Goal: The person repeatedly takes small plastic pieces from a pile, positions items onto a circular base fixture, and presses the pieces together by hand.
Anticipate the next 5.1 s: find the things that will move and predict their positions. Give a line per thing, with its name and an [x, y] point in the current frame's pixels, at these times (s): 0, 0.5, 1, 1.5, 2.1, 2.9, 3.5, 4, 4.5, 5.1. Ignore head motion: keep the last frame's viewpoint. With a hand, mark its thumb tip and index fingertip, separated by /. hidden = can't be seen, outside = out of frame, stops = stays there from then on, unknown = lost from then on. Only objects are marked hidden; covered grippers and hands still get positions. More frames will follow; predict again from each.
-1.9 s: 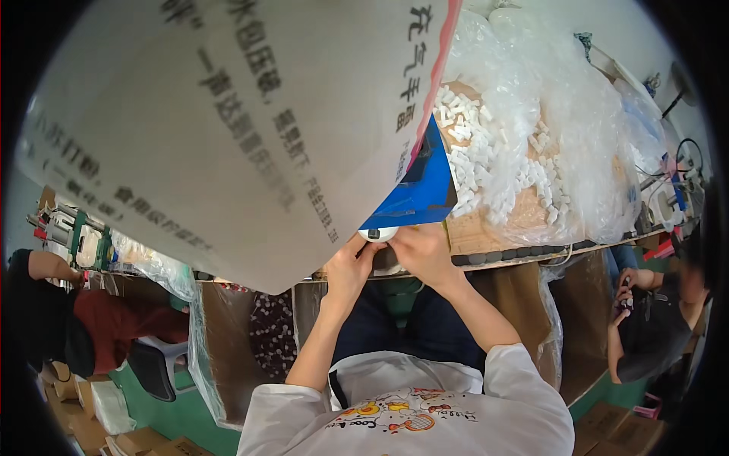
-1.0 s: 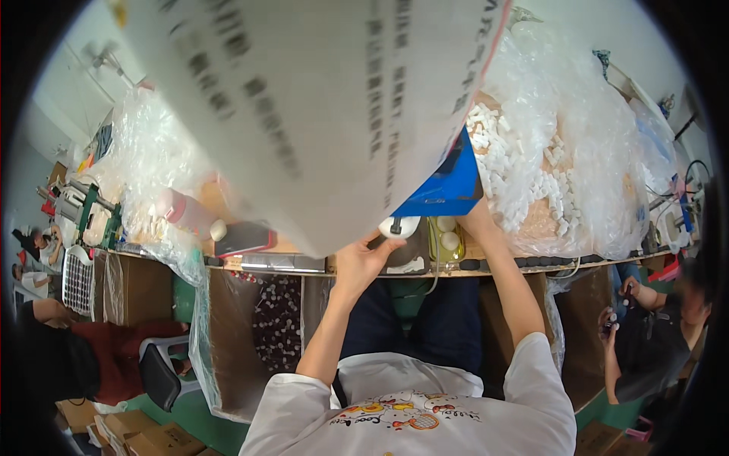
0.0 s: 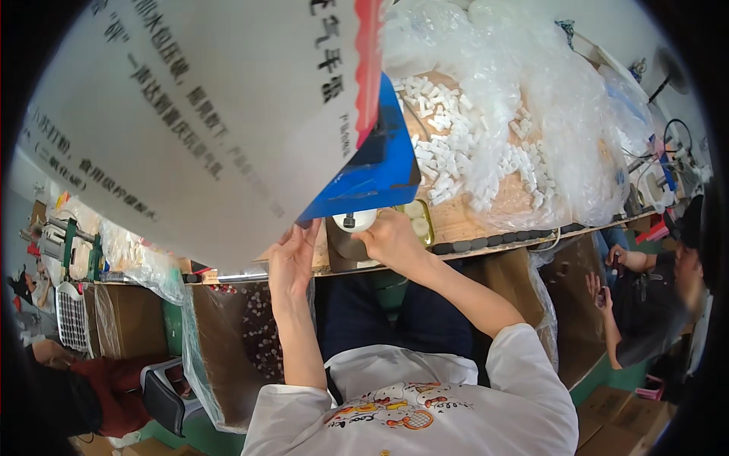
dark maroon plastic tube: [305, 222] [326, 233] [347, 244] [342, 245] [345, 243] [329, 243] hidden hidden hidden hidden
left hand: [296, 222]/[296, 203] [334, 219]/[331, 203] [368, 237]/[357, 219] [355, 237]/[352, 225] [362, 236]/[355, 226] [351, 231]/[342, 216] [284, 227]/[278, 218] [347, 244]/[337, 225] [366, 240]/[357, 221] [362, 236]/[355, 227]
right hand: [361, 237]/[356, 225] [515, 167]/[513, 160] [454, 210]/[454, 216] [374, 232]/[371, 220] [418, 183]/[413, 170] [383, 205]/[381, 190] [360, 237]/[357, 235] [462, 181]/[466, 168] [507, 166]/[505, 160] [390, 216]/[387, 203]

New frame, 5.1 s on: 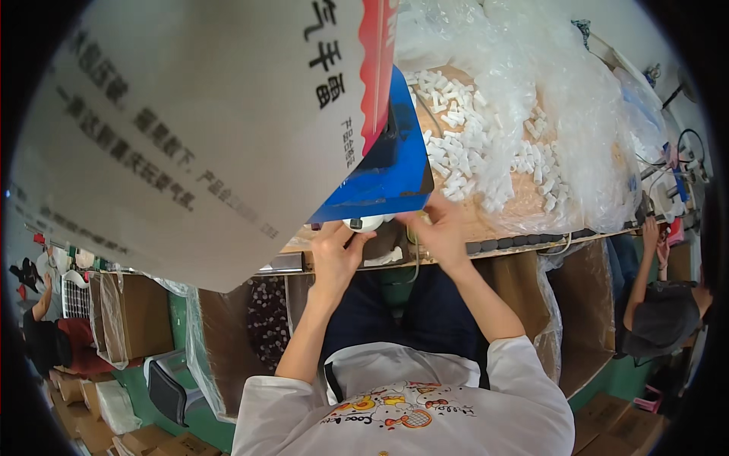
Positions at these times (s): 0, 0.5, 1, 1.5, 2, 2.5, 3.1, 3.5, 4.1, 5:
dark maroon plastic tube: hidden hidden hidden hidden hidden hidden [330, 221] [357, 240] stops
left hand: [370, 234]/[363, 224] [368, 230]/[366, 219] [369, 239]/[359, 222] [370, 233]/[364, 216] [271, 256]/[260, 243] [315, 209]/[304, 199] [357, 221]/[346, 207] [378, 232]/[366, 220] [372, 229]/[362, 227] [370, 237]/[359, 217]
right hand: [399, 215]/[397, 201] [381, 233]/[372, 225] [441, 171]/[441, 164] [424, 197]/[423, 188] [368, 227]/[367, 215] [362, 228]/[362, 212] [523, 191]/[528, 182] [433, 222]/[430, 211] [377, 232]/[371, 225] [421, 180]/[417, 169]

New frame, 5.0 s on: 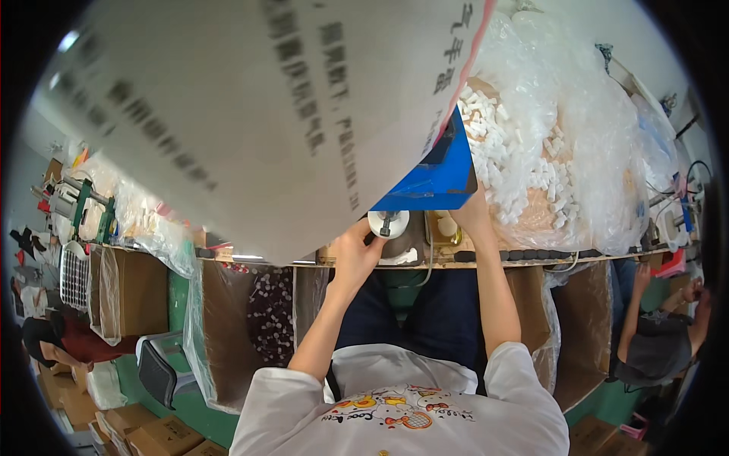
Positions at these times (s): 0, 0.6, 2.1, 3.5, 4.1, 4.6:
left hand: [385, 237]/[376, 215] [279, 218]/[268, 204] [383, 236]/[382, 220] [386, 246]/[377, 218] [335, 220]/[325, 209] [311, 223]/[307, 207]
right hand: [439, 185]/[437, 174] [383, 230]/[387, 211] [454, 220]/[456, 215] [476, 193]/[471, 184] [435, 199]/[431, 184] [392, 233]/[387, 226]

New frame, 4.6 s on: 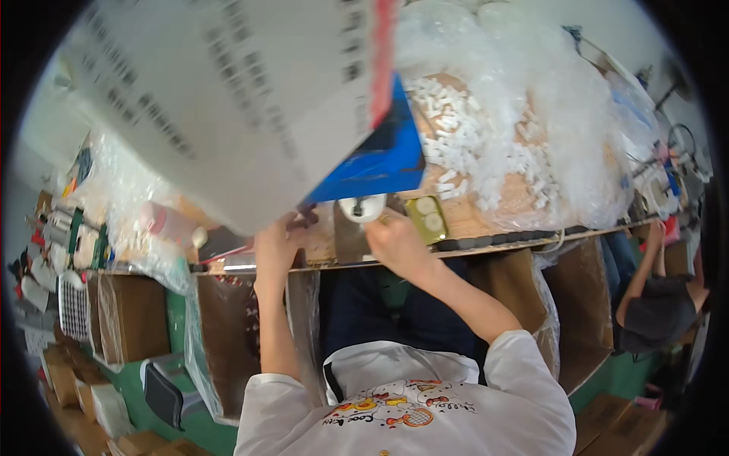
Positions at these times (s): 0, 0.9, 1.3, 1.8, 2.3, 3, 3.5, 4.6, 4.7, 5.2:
small white plastic insert: hidden [432, 221] [403, 213] hidden hidden hidden hidden hidden hidden hidden
left hand: [296, 229]/[290, 213] [362, 227]/[349, 210] [373, 229]/[364, 217] [368, 228]/[360, 218] [366, 231]/[352, 210] [314, 220]/[304, 207] [322, 209]/[312, 194] [370, 226]/[357, 223] [372, 225]/[359, 231] [371, 228]/[361, 220]
right hand: [374, 229]/[368, 223] [440, 219]/[437, 216] [412, 213]/[412, 200] [370, 225]/[365, 211] [450, 187]/[447, 178] [370, 224]/[365, 214] [366, 229]/[358, 219] [515, 195]/[515, 187] [485, 201]/[484, 195] [380, 213]/[377, 204]

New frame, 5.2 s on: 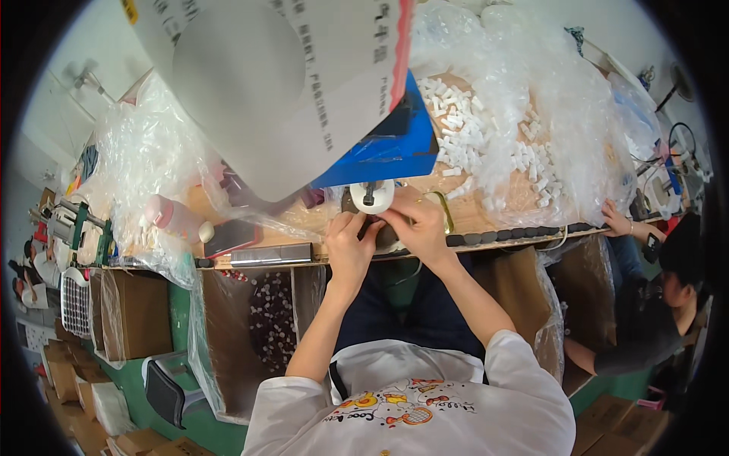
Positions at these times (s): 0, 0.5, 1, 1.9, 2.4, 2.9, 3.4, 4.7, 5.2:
left hand: [378, 223]/[369, 214] [369, 231]/[356, 200] [283, 262]/[268, 248] [345, 217]/[339, 202] [375, 227]/[368, 215] [382, 225]/[375, 211] [373, 227]/[369, 213] [268, 263]/[258, 250] [310, 201]/[310, 196]
right hand: [388, 207]/[385, 198] [452, 173]/[448, 163] [397, 202]/[393, 194] [515, 199]/[517, 191] [502, 202]/[504, 196] [390, 223]/[389, 208] [386, 230]/[375, 213] [369, 214]/[367, 199] [370, 225]/[371, 215]

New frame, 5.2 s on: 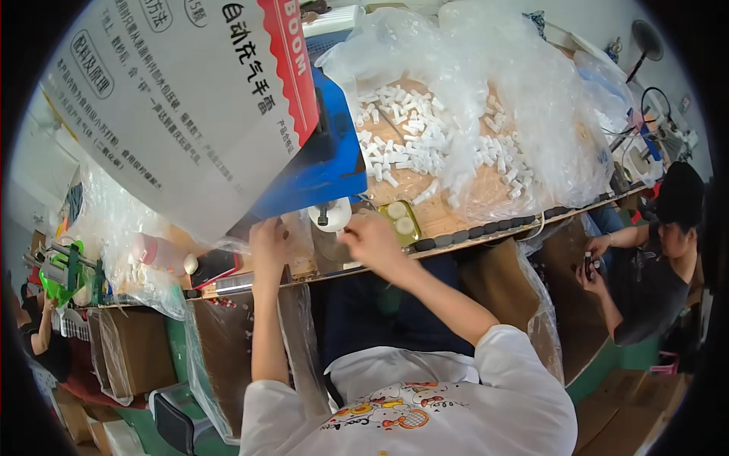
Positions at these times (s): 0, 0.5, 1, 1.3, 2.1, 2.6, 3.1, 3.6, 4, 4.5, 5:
dark maroon plastic tube: hidden hidden hidden hidden hidden hidden [285, 227] [307, 234] [328, 240] [332, 243] [334, 245]
small white plastic insert: hidden hidden [400, 207] [372, 216] hidden hidden hidden hidden hidden hidden hidden
small white plastic insert: hidden hidden hidden hidden hidden hidden hidden hidden [434, 207] [369, 215] hidden
left hand: [285, 223]/[285, 217] [336, 250]/[320, 233] [333, 226]/[331, 219] [348, 237]/[343, 227] [351, 239]/[342, 225] [345, 235]/[333, 216] [256, 249]/[247, 246] [317, 229]/[310, 215] [345, 239]/[342, 227] stops
right hand: [344, 239]/[345, 230] [477, 174]/[480, 169] [411, 215]/[408, 211] [380, 217]/[380, 205] [432, 194]/[431, 190] [397, 179]/[395, 174] [352, 228]/[349, 220] [414, 211]/[416, 203] [434, 217]/[434, 206] [376, 216]/[373, 208] [362, 232]/[350, 222]

